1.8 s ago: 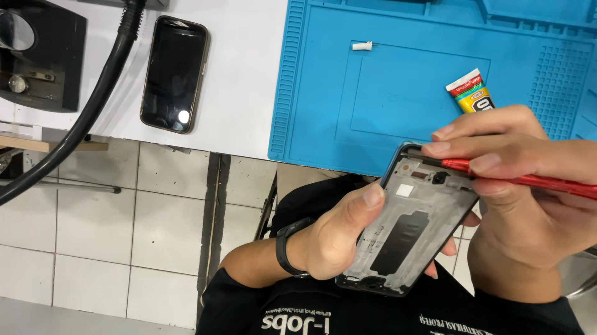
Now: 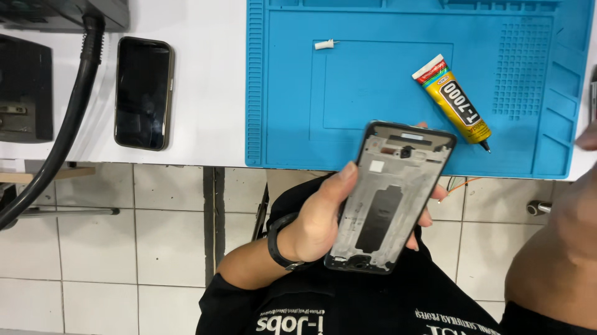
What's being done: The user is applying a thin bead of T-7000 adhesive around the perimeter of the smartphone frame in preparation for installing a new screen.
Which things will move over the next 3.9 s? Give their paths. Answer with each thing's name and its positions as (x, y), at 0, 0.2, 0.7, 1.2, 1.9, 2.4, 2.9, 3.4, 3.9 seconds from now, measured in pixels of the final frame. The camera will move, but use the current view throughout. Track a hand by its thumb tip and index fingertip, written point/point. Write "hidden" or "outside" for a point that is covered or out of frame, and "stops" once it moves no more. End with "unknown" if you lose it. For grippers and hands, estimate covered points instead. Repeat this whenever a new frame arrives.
gray metal smartphone frame: (389, 199) (404, 218) (401, 219) (382, 210) (379, 209) (382, 207) (380, 207) (375, 205) (393, 205)
red precision screwdriver: hidden (515, 122) (498, 118) (578, 130) (473, 222) (468, 215) (467, 210) (490, 217) (513, 149)
left hand: (354, 172)/(429, 159) (381, 185)/(443, 167) (379, 192)/(433, 169) (340, 188)/(411, 145) (332, 202)/(404, 136) (339, 207)/(395, 135) (343, 226)/(386, 137) (333, 219)/(376, 133) (359, 220)/(399, 143)
right hand: outside/(561, 157) (452, 185)/(459, 116) (432, 150)/(429, 125) (568, 109)/(536, 85) (464, 218)/(472, 195) (460, 218)/(468, 194) (472, 215)/(465, 190) (507, 198)/(477, 194) (478, 180)/(471, 131)

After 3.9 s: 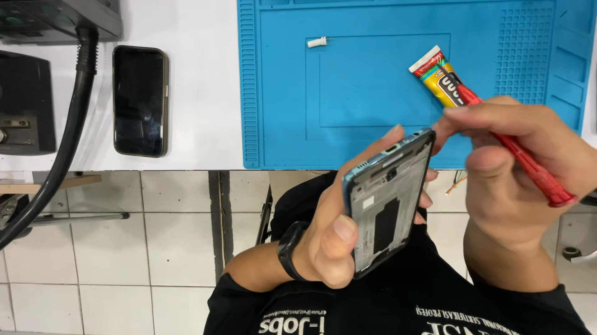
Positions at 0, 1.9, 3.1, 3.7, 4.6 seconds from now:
gray metal smartphone frame: (386, 204) (377, 189) (373, 196) (371, 196) (368, 193)
red precision screwdriver: (508, 141) (503, 82) stops
yellow T-7000 adhesive tube: (449, 90) (506, 200) (421, 238) (419, 238) (413, 239)
left hand: (349, 223)/(392, 138) (318, 172)/(412, 152) (326, 188)/(400, 127) (325, 189)/(402, 125) (319, 191)/(396, 122)
right hand: (474, 174)/(467, 122) (530, 278)/(543, 195) (382, 237)/(410, 197) (381, 236)/(408, 199) (373, 231)/(400, 203)

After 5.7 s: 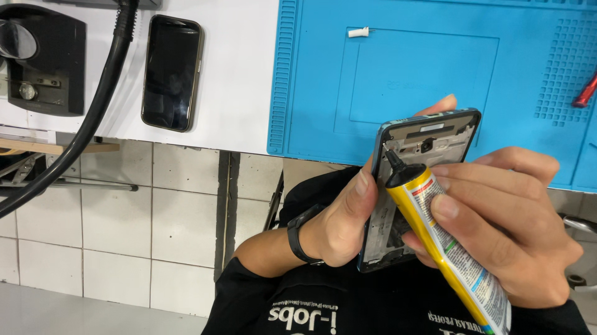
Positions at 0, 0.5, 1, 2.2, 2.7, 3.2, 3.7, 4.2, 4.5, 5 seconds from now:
gray metal smartphone frame: (413, 189) (411, 186) (410, 184) (408, 180) (406, 173) (402, 167) (397, 159) (398, 157) (395, 154) (392, 149)
yellow T-7000 adhesive tube: (448, 247) (444, 246) (442, 248) (438, 253) (436, 254) (433, 256) (429, 256) stops
left hand: (369, 178)/(443, 120) (365, 173)/(442, 115) (359, 171)/(443, 113) (354, 167)/(431, 144) (349, 158)/(427, 142) (337, 155)/(423, 136) (333, 145)/(425, 141) (335, 140)/(419, 130) (329, 139)/(414, 125) (329, 129)/(412, 115)
right hand: (404, 227)/(438, 207) (401, 231)/(432, 209) (401, 232)/(429, 210) (398, 246)/(423, 218) (391, 244)/(417, 219) (392, 245)/(411, 221) (386, 245)/(406, 219) (385, 245)/(407, 218) (385, 246)/(404, 220) (385, 244)/(402, 221)

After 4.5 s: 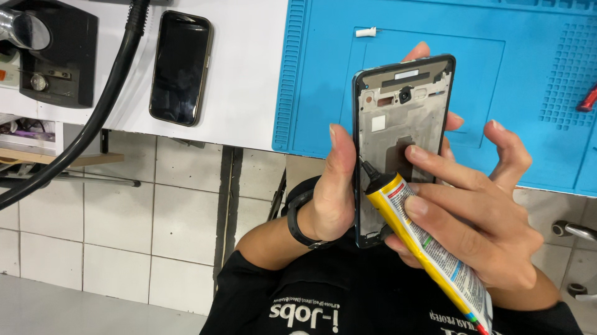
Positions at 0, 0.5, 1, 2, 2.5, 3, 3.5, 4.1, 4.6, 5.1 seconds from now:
gray metal smartphone frame: (400, 150) (397, 145) (391, 135) (380, 119) (376, 115) (375, 108) (378, 110) (377, 116) (380, 118) (375, 114)
yellow T-7000 adhesive tube: (430, 250) (429, 251) (424, 251) (417, 252) stops
left hand: (335, 133)/(419, 122) (335, 123)/(418, 112) (333, 114)/(421, 111) (318, 95)/(417, 74) (315, 87)/(420, 79) (314, 81)/(418, 70) (322, 86)/(417, 83) (321, 87)/(411, 98) (324, 93)/(412, 97) (321, 90)/(401, 104)
right hand: (389, 239)/(408, 213) (389, 237)/(406, 215) (386, 237)/(401, 215) (379, 243)/(393, 217) stops

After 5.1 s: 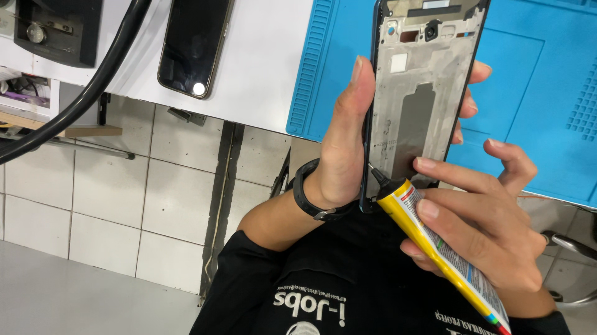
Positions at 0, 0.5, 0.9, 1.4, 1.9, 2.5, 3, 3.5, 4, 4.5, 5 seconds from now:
gray metal smartphone frame: (419, 101) (416, 98) (414, 96) (386, 94) (391, 101) (391, 108) (391, 107) (391, 106) (390, 102) (388, 100) (386, 97)
yellow T-7000 adhesive tube: (442, 253) (443, 254) (500, 250) (551, 200) (522, 217) (500, 234) stops
left hand: (361, 70)/(451, 93) (354, 62)/(471, 63) (351, 58)/(468, 56) (318, 78)/(424, 40) (320, 96)/(423, 41) (312, 117)/(431, 67) (315, 121)/(437, 68) (312, 123)/(428, 66) (309, 121)/(430, 60) (305, 123)/(418, 52) (304, 120)/(419, 49)
right hand: (409, 243)/(421, 214) (409, 243)/(419, 215) (484, 272)/(470, 215) outside/(560, 205) (532, 245)/(499, 190) (478, 245)/(449, 186) (474, 237)/(445, 183) (476, 236)/(445, 183) (477, 231)/(443, 184) stops

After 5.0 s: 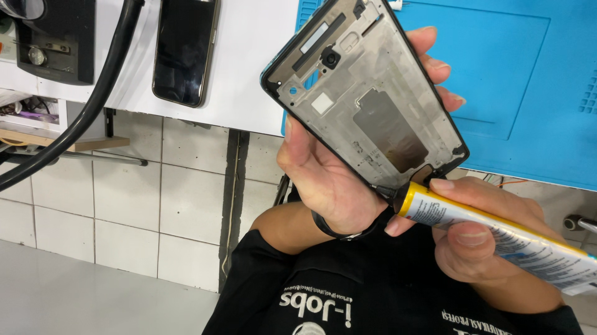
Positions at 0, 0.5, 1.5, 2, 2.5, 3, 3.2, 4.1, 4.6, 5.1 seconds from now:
gray metal smartphone frame: (368, 99) (365, 97) (353, 86) (345, 81) (341, 81) (342, 83) (343, 84) (340, 84) (340, 83) (345, 84)
left hand: (286, 128)/(401, 46) (281, 128)/(399, 44) (271, 113)/(385, 28) (266, 106)/(372, 23) (262, 99)/(370, 32) (262, 98)/(383, 30) (261, 101)/(381, 35) (261, 100)/(380, 35) (265, 100)/(370, 40) (274, 93)/(377, 38)
right hand: (472, 233)/(438, 186) (467, 232)/(436, 188) (461, 228)/(434, 191) (457, 226)/(434, 189) (459, 226)/(426, 191) (470, 230)/(433, 190) (469, 227)/(433, 189) (466, 221)/(431, 188) (467, 222)/(434, 189) (457, 216)/(429, 191)

